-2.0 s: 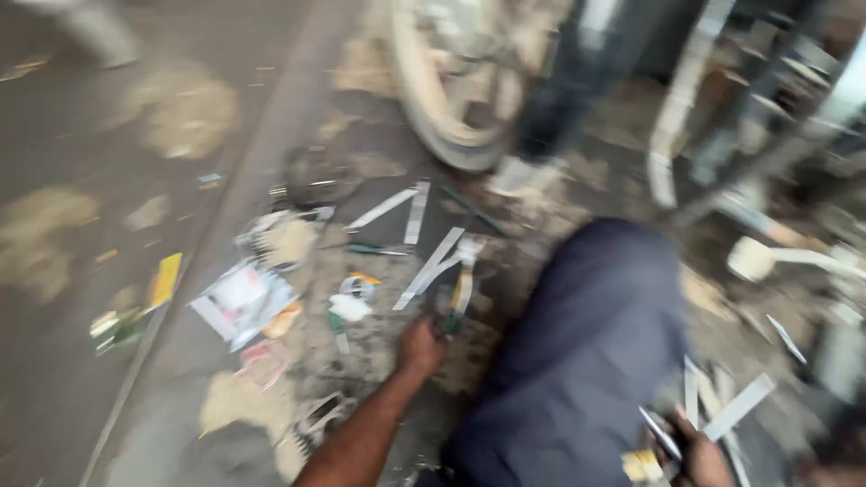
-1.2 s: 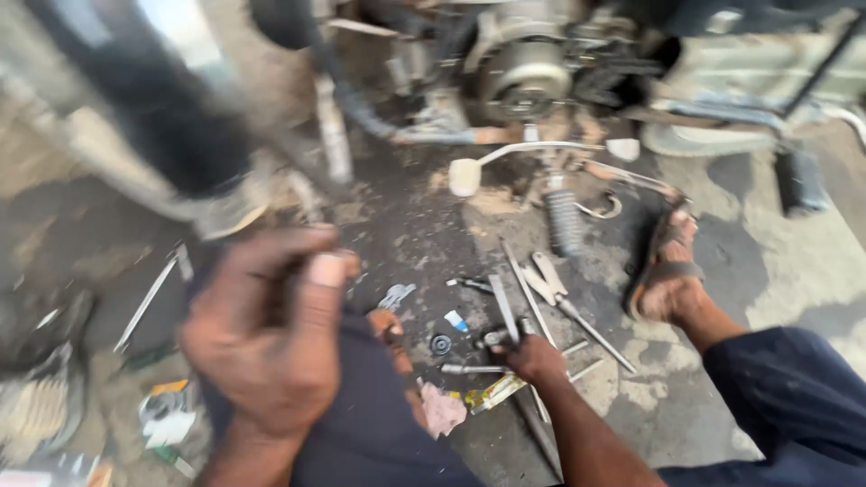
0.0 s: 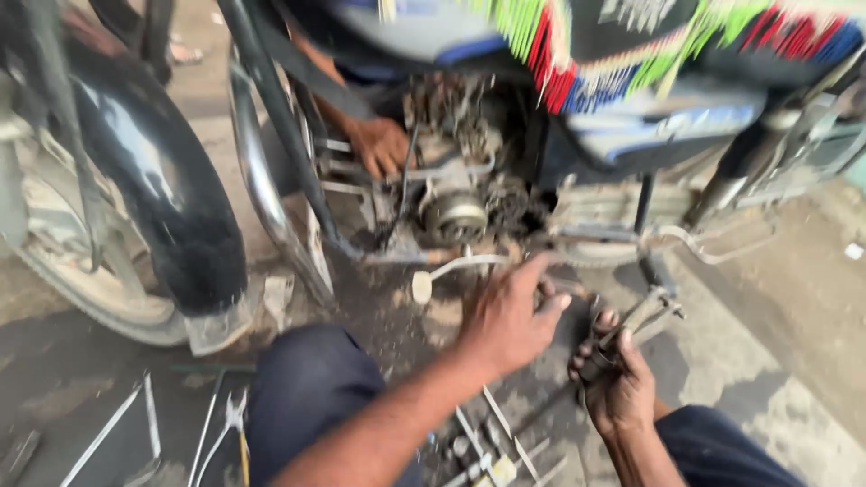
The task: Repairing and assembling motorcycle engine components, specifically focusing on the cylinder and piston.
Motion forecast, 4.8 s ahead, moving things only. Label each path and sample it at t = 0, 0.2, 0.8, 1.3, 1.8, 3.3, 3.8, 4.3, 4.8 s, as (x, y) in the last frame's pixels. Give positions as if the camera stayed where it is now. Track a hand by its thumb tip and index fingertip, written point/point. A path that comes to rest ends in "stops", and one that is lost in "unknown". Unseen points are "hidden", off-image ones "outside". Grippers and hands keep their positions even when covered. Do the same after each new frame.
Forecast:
long-handled flywheel holder tool: (609, 354) (601, 317) (568, 261) (565, 228) (558, 227) (541, 242) stops
steel T-handle socket wrench: (467, 475) hidden hidden hidden hidden (455, 468) (451, 472) (457, 455) (486, 305)
left hand: (565, 299)/(559, 262) (525, 292)/(501, 256) (482, 258)/(475, 250) (469, 243)/(472, 249) (470, 241)/(479, 249) (478, 312)/(463, 319) outside (404, 467)/(412, 454) (456, 305)/(465, 260)
right hand: (627, 328)/(602, 322) (594, 277)/(581, 292) (518, 260)/(510, 239) (516, 244)/(519, 231) (512, 240)/(520, 227) (464, 467)/(485, 433) (453, 464)/(474, 449) (461, 453)/(468, 446) (481, 338)/(496, 310)

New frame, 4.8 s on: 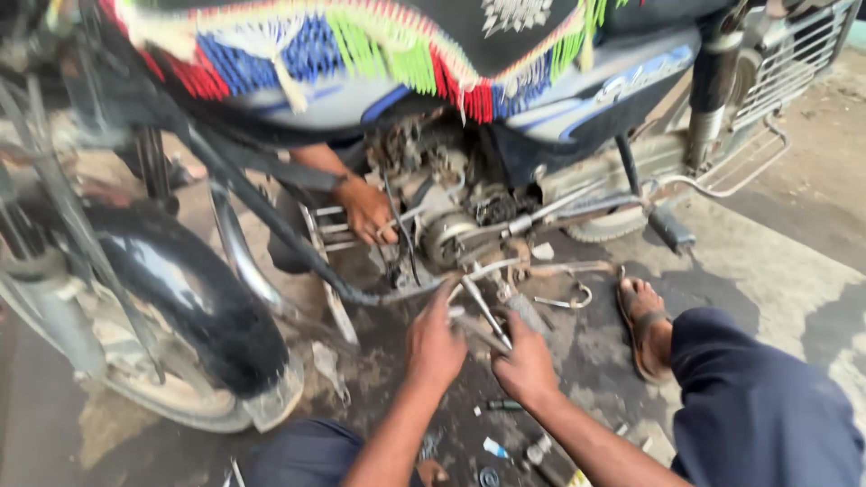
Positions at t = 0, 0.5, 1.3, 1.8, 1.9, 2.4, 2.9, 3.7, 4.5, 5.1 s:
steel T-handle socket wrench: (484, 314) (490, 299) (482, 296) (485, 293) (484, 293) (480, 293) (490, 292) (478, 307) (481, 290) (491, 291)
left hand: (459, 322)/(451, 280) (451, 377)/(443, 369) (470, 266)/(461, 271) (468, 264)/(457, 265) (467, 261)/(459, 264) (465, 254)/(463, 272) (502, 327)/(502, 331) (497, 348)/(483, 340) (370, 345)/(392, 349) (450, 297)/(442, 336)
right hand: (492, 345)/(498, 314) (492, 327)/(487, 281) (494, 303)/(490, 300) (493, 308)/(497, 297) (488, 310)/(496, 299) (500, 308)/(491, 304) (509, 297)/(502, 304) (540, 319)/(552, 295) (492, 344)/(484, 322) (490, 359)/(495, 338)

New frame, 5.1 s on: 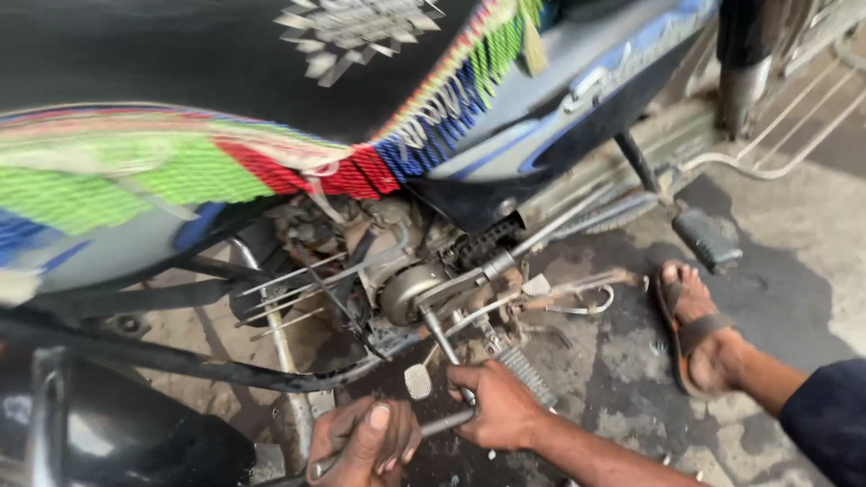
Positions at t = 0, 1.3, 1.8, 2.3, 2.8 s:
long-handled flywheel holder tool: (503, 262) (520, 257) (535, 340) (521, 452) (480, 470)
steel T-handle socket wrench: (448, 352) (484, 367) (442, 417) (583, 480) (574, 437)
left hand: (377, 403)/(376, 454) (503, 280)/(502, 262) (520, 345)/(525, 318) outside/(495, 456) (500, 472)/(499, 472)
right hand: (463, 426)/(467, 398) (465, 396)/(455, 376) (454, 415)/(451, 384) (585, 472)/(572, 472) (586, 433)/(594, 420)

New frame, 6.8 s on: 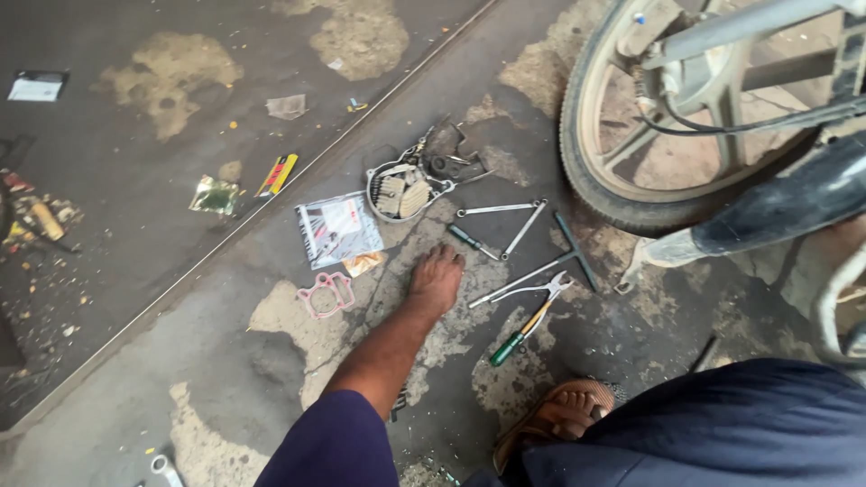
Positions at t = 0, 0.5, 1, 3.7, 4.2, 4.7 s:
silver piston: hidden (718, 362) outside hidden outside outside
finned engine cylinder block: (399, 400) (399, 400) (399, 400) (399, 400) (390, 405) outside
left hand: (451, 276)/(462, 256) (685, 376)/(705, 318) outside (396, 413)/(368, 339) (387, 407)/(367, 381) outside

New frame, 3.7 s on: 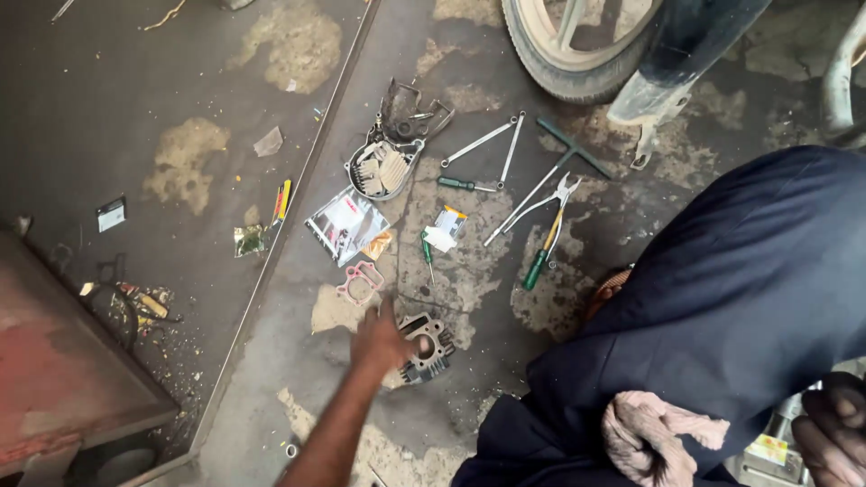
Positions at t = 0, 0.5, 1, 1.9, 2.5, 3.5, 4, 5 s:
silver piston: hidden outside outside outside outside outside (836, 422) (860, 377)
finned engine cylinder block: (424, 348) (426, 337) (655, 278) outside (793, 301) (753, 296) (756, 307) (806, 330)
left hand: (425, 338)/(385, 287) (423, 339)/(403, 324) (629, 230)/(659, 187) outside (766, 365)/(810, 195) (681, 349)/(786, 233) (656, 348)/(840, 261) (775, 412)/outside

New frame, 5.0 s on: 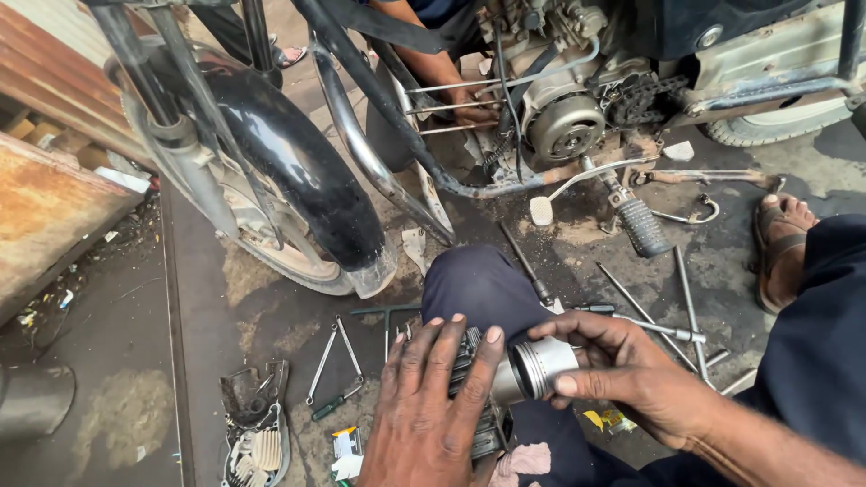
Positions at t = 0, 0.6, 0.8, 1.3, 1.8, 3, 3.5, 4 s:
silver piston: (544, 368) (532, 373) (530, 374) (527, 374) (531, 384) (523, 375) (505, 355) (480, 332)
finned engine cylinder block: (474, 392) (471, 399) (470, 401) (468, 401) (470, 408) (468, 400) (460, 378) (465, 359)
left hand: (524, 444)/(489, 333) (505, 425)/(490, 339) (494, 418)/(486, 338) (496, 421)/(473, 335) (481, 410)/(470, 340) (471, 398)/(470, 334) (480, 416)/(459, 299) (440, 364)/(414, 320)
right hand: (559, 380)/(535, 338) (542, 397)/(522, 344) (539, 398)/(514, 342) (529, 420)/(508, 344) (534, 425)/(515, 359) (520, 416)/(499, 349) (501, 398)/(490, 310) (497, 376)/(478, 296)

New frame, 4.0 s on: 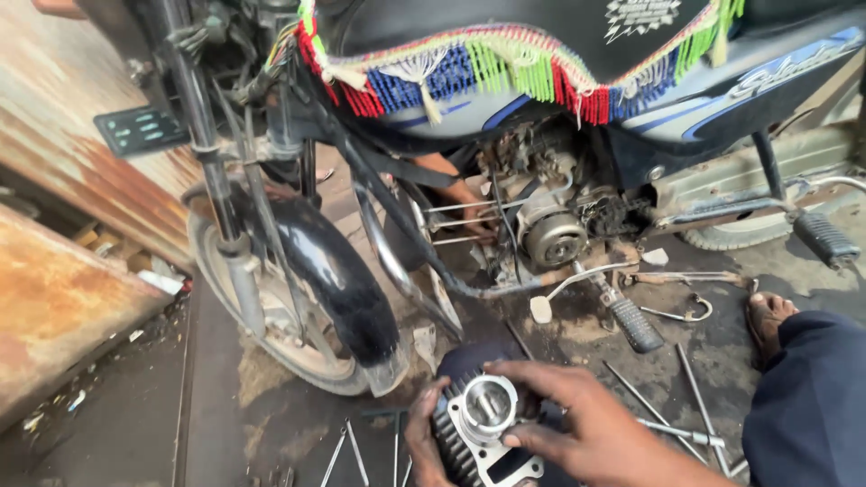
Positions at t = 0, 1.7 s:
silver piston: (489, 403) (406, 453)
finned engine cylinder block: (479, 433) (423, 430)
left hand: (457, 441)/(432, 397) (409, 482)/(390, 426)
right hand: (505, 444)/(486, 371) outside/(425, 469)

